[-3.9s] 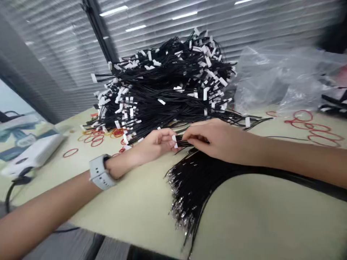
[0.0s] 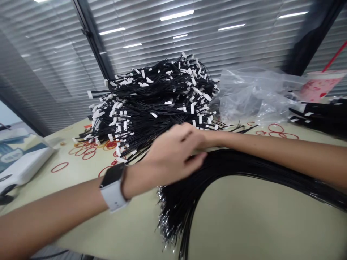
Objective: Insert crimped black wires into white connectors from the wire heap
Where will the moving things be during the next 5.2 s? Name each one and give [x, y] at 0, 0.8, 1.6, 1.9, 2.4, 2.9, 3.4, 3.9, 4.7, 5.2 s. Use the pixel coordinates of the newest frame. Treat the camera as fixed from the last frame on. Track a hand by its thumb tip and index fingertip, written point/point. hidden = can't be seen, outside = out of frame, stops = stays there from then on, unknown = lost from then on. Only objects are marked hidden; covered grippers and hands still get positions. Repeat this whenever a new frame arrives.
white connector with black wires: hidden [173, 152] [169, 152] [167, 151] [164, 154] [163, 154] [163, 154] [166, 156] [168, 160] [170, 161]
bundle of crimped black wires: [203, 172] [201, 172] [190, 189] stops
single crimped black wire: hidden hidden hidden [179, 185] [177, 153] [179, 154] [179, 154] [178, 156] [174, 160] [174, 160]
left hand: [204, 154]/[203, 144] [170, 157]/[171, 157] [174, 154]/[177, 149] [171, 155]/[173, 148] [168, 157]/[169, 151] [168, 156]/[168, 151] [167, 157]/[168, 151] [169, 160]/[171, 153] [172, 166]/[174, 159] [172, 166]/[177, 161]
right hand: [174, 144]/[179, 149] outside/[129, 243] [181, 203]/[184, 206] [185, 181]/[188, 188] [179, 153]/[182, 158] [182, 153]/[184, 159] [184, 155]/[185, 161] [183, 156]/[183, 160] [180, 159]/[181, 163] [176, 158]/[179, 164]

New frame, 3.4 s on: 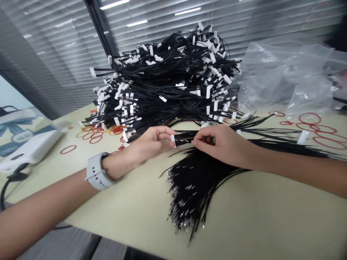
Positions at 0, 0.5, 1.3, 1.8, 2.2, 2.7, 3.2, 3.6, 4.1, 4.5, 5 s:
white connector with black wires: [173, 140] [175, 143] [178, 147] [180, 148] [181, 147] [180, 145] [181, 147] [181, 146] [179, 146] [176, 145] [175, 144]
single crimped black wire: [191, 142] [190, 143] [186, 147] [185, 147] [185, 147] [187, 143] [187, 144] [188, 143] hidden hidden hidden
left hand: [177, 143]/[178, 138] [179, 148]/[181, 140] [183, 153]/[185, 146] [183, 153]/[188, 149] [183, 153]/[189, 150] [184, 152]/[188, 144] [185, 153]/[191, 146] [185, 151]/[189, 145] [184, 151]/[187, 146] [181, 151]/[184, 144] [179, 147]/[183, 142]
right hand: [196, 142]/[196, 149] [196, 143]/[195, 148] [192, 146]/[193, 151] [188, 145]/[190, 152] [189, 145]/[190, 151] [192, 145]/[192, 148] [191, 144]/[194, 148] [192, 142]/[193, 147] [205, 168]/[207, 177] [197, 188]/[190, 184] [195, 169]/[197, 175]

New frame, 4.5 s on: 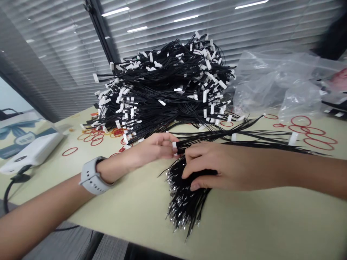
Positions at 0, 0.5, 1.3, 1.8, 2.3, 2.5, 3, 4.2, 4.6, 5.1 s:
single crimped black wire: hidden [187, 172] [185, 147] [185, 147] [184, 149] [185, 149] [184, 149] [184, 152] stops
left hand: [179, 152]/[182, 145] [178, 148]/[181, 143] [175, 147]/[177, 141] [175, 148]/[176, 141] [175, 150]/[177, 141] [175, 151]/[176, 141] [177, 151]/[177, 142] [178, 152]/[180, 145] stops
right hand: [194, 186]/[188, 183] [193, 168]/[195, 174] [189, 146]/[186, 150] [188, 147]/[189, 153] [189, 149]/[189, 155] [189, 149]/[189, 155] [190, 150]/[189, 155] stops

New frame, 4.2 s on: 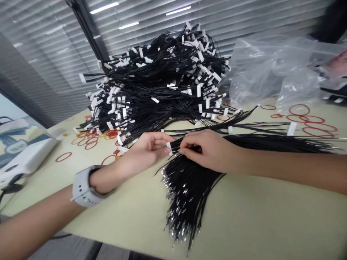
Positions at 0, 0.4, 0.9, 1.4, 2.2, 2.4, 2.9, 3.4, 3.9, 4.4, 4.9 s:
left hand: [173, 151]/[175, 143] [173, 152]/[176, 144] [173, 152]/[176, 145] [174, 150]/[177, 143] [180, 153]/[185, 147] [178, 151]/[180, 141] [177, 150]/[179, 141] [178, 150]/[179, 141] [179, 152]/[180, 145] [177, 151]/[179, 142] [175, 149]/[178, 141]

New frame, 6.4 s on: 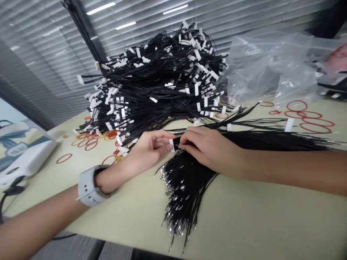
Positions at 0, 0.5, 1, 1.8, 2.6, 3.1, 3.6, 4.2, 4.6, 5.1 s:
single crimped black wire: hidden hidden hidden hidden hidden hidden hidden [184, 159] [185, 151] [186, 143]
left hand: [177, 147]/[178, 138] [178, 150]/[181, 141] [177, 149]/[179, 141] [178, 151]/[183, 144] [175, 145]/[177, 137] [173, 145]/[177, 136] [178, 150]/[180, 142] [174, 144]/[175, 135] stops
right hand: [184, 145]/[184, 147] [186, 144]/[183, 148] [187, 147]/[188, 152] [184, 149]/[182, 151] [189, 142]/[169, 135] [192, 140]/[181, 132] [189, 144]/[179, 139] [191, 157]/[191, 162] [190, 149]/[189, 153] [190, 142]/[194, 146]

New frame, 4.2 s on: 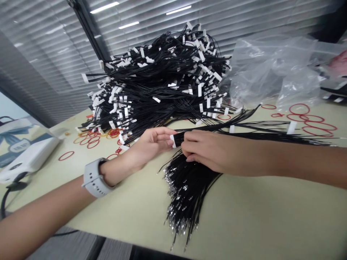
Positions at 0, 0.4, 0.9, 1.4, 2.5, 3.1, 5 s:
white connector with black wires: [173, 141] [172, 141] [173, 141] [173, 142] [172, 138] [173, 139] [257, 11]
single crimped black wire: [187, 159] [187, 151] [188, 143] [188, 142] [184, 142] [185, 140] hidden
left hand: [177, 144]/[178, 135] [177, 143]/[178, 135] [176, 143]/[177, 135] [176, 143]/[177, 136] [176, 140]/[177, 133] [177, 141]/[178, 133] [247, 169]/[220, 139]
right hand: [194, 157]/[194, 162] [193, 149]/[192, 154] [193, 142]/[196, 146] [193, 143]/[197, 149] [190, 139]/[191, 144] [190, 139]/[193, 144] [220, 40]/[255, 57]

